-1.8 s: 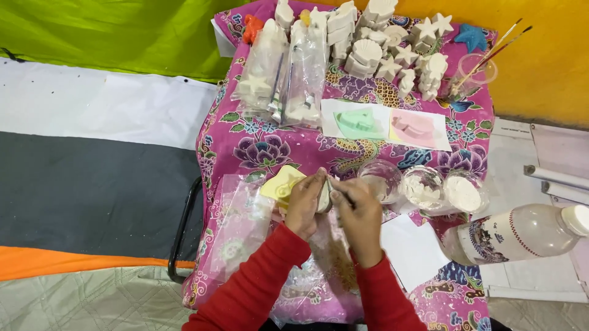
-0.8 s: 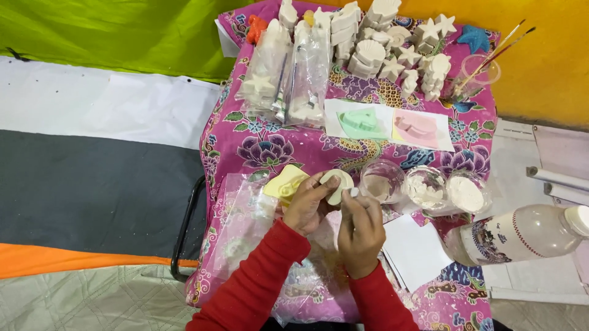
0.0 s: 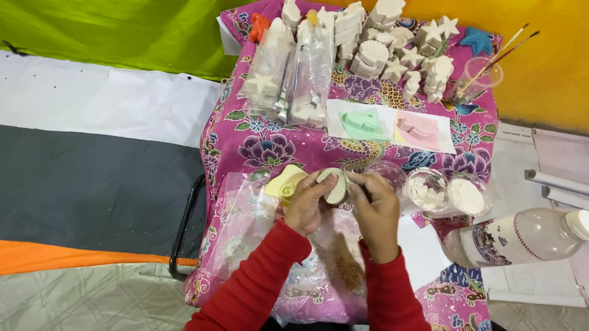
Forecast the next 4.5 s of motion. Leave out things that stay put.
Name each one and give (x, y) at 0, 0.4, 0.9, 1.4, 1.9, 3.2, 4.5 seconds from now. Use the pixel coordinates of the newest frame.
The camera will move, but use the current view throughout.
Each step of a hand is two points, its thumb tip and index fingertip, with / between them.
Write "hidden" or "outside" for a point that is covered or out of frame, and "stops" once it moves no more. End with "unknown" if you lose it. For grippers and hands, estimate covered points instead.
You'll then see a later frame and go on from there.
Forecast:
small folded piece of sandpaper: (349, 177) (344, 197) (352, 194) (360, 190) (352, 181) (347, 197) (349, 188)
right hand: (348, 185)/(346, 176) (335, 205)/(333, 201) (348, 206)/(343, 197) (347, 200)/(343, 202) (353, 191)/(350, 181) (356, 205)/(338, 200) (359, 198)/(342, 185)

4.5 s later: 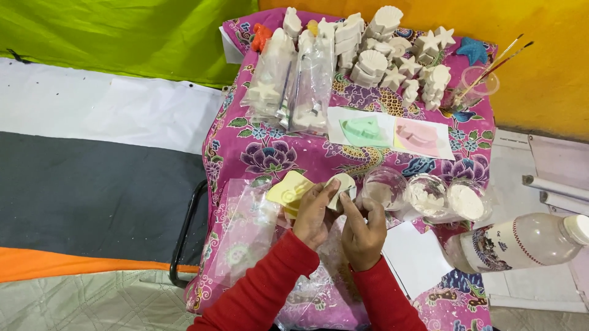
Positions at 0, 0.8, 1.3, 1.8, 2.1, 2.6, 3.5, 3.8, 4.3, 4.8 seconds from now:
round white plaster shell casting: (341, 190) (348, 198) (339, 196) (332, 194) (337, 191) (327, 192) (332, 197) (332, 198) (330, 194) (342, 192)
small folded piece of sandpaper: (350, 196) (371, 186) (346, 192) (330, 199) (332, 191) (326, 197) (336, 195) (338, 211) (338, 212) (352, 195)
left hand: (338, 179)/(337, 184) (345, 191)/(353, 185) (336, 188)/(346, 192) (318, 181)/(348, 188) (321, 182)/(322, 201) (312, 178)/(342, 178) (321, 183)/(343, 192) (321, 183)/(346, 188) (319, 177)/(345, 187) (341, 186)/(344, 172)
right hand: (360, 205)/(343, 193) (375, 200)/(376, 183) (348, 207)/(346, 191) (326, 215)/(323, 200) (332, 206)/(332, 188) (325, 215)/(322, 199) (336, 208)/(331, 192) (341, 221)/(335, 208) (341, 229)/(335, 215) (354, 210)/(358, 192)

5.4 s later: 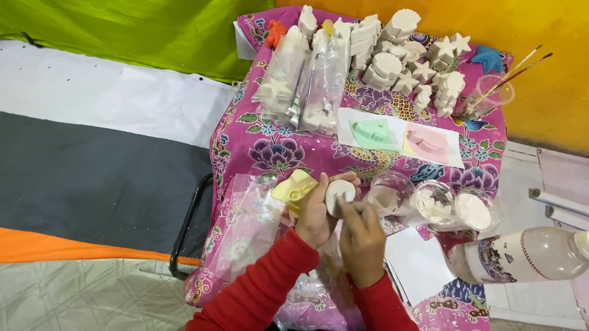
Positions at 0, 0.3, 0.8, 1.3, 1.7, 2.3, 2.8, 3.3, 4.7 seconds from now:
small folded piece of sandpaper: (343, 199) (336, 203) (346, 204) (353, 194) (348, 198) (336, 203) (353, 190) (338, 212) (347, 199)
left hand: (323, 174)/(352, 176) (326, 175)/(352, 177) (327, 176)/(353, 178) (331, 178)/(355, 180) (333, 179)/(358, 183) (329, 179)/(353, 180) (327, 178)/(351, 174) (321, 176)/(344, 174) (317, 175)/(333, 181)
right hand: (349, 212)/(341, 197) (341, 217)/(332, 204) (351, 215)/(341, 203) (357, 205)/(350, 193) (357, 209)/(347, 197) (337, 217)/(331, 204) (357, 203)/(349, 189) (344, 228)/(334, 213) (341, 210)/(341, 198)

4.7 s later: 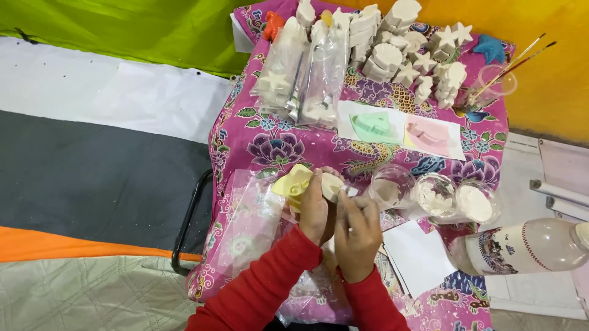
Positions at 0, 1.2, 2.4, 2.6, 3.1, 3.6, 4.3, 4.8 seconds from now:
round white plaster shell casting: (332, 188) (331, 187) (330, 196) (333, 202) (332, 202) (332, 204) (333, 202) (338, 205)
small folded piece of sandpaper: (349, 193) (340, 202) (338, 206) (345, 189) (339, 192) (350, 188) (349, 195) (353, 195)
left hand: (318, 169)/(334, 175) (322, 173)/(330, 179) (326, 171)/(329, 176) (334, 180)/(341, 184) (333, 180)/(339, 183) (334, 179)/(337, 183) (328, 178)/(330, 183) (326, 191)/(339, 193)
right hand: (342, 205)/(343, 192) (345, 211)/(333, 202) (341, 217)/(335, 208) (348, 201)/(342, 189) (334, 203)/(332, 194) (345, 197)/(344, 188) (350, 206)/(343, 195) (358, 211)/(348, 198)

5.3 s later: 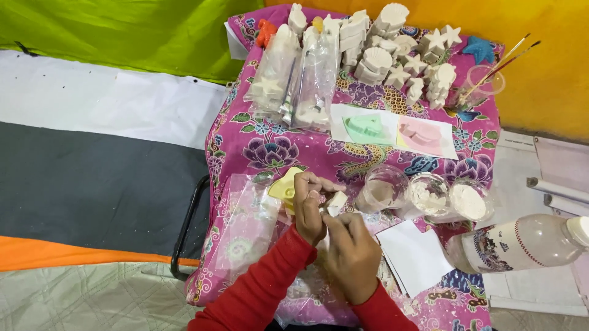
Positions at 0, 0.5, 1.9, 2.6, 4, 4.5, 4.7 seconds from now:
round white plaster shell casting: (337, 203) (338, 202) (347, 205) (357, 220) (348, 195) (350, 200) (355, 199)
small folded piece of sandpaper: (327, 212) (332, 209) (369, 194) (381, 223) (366, 214) (375, 216) (374, 217)
left hand: (314, 193)/(320, 182) (309, 191)/(321, 182) (360, 205)/(348, 198) (347, 207)/(346, 195) (333, 178)/(347, 174) (350, 191)/(346, 188) (352, 193)/(353, 183)
right hand: (336, 224)/(327, 216) (335, 218)/(330, 211) (363, 199)/(365, 186) (370, 240)/(379, 222) (356, 225)/(363, 212) (362, 224)/(368, 217) (361, 224)/(369, 215)

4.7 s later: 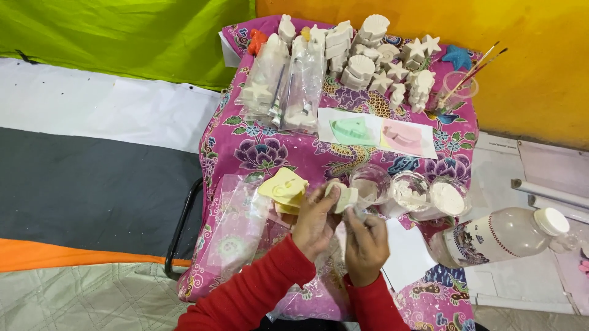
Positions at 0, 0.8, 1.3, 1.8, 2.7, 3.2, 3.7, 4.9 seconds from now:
round white plaster shell casting: (340, 196) (342, 203) (343, 199) (337, 194) (340, 195) (338, 197) (338, 199) (368, 227)
small folded piece of sandpaper: (356, 211) (356, 201) (346, 212) (353, 211) (355, 197) (344, 201) (339, 208) hidden
left hand: (336, 190)/(339, 182) (336, 194)/(343, 190) (334, 194)/(343, 195) (331, 183)/(343, 187) (334, 181)/(349, 184) (334, 183)/(351, 189) (324, 185)/(328, 204) (376, 228)/(363, 190)
right hand: (345, 218)/(351, 209) (350, 213)/(353, 205) (345, 218)/(343, 210) (352, 225)/(355, 213) (350, 206)/(348, 199) (348, 208)/(341, 203) (339, 216)/(339, 209) (390, 233)/(371, 232)

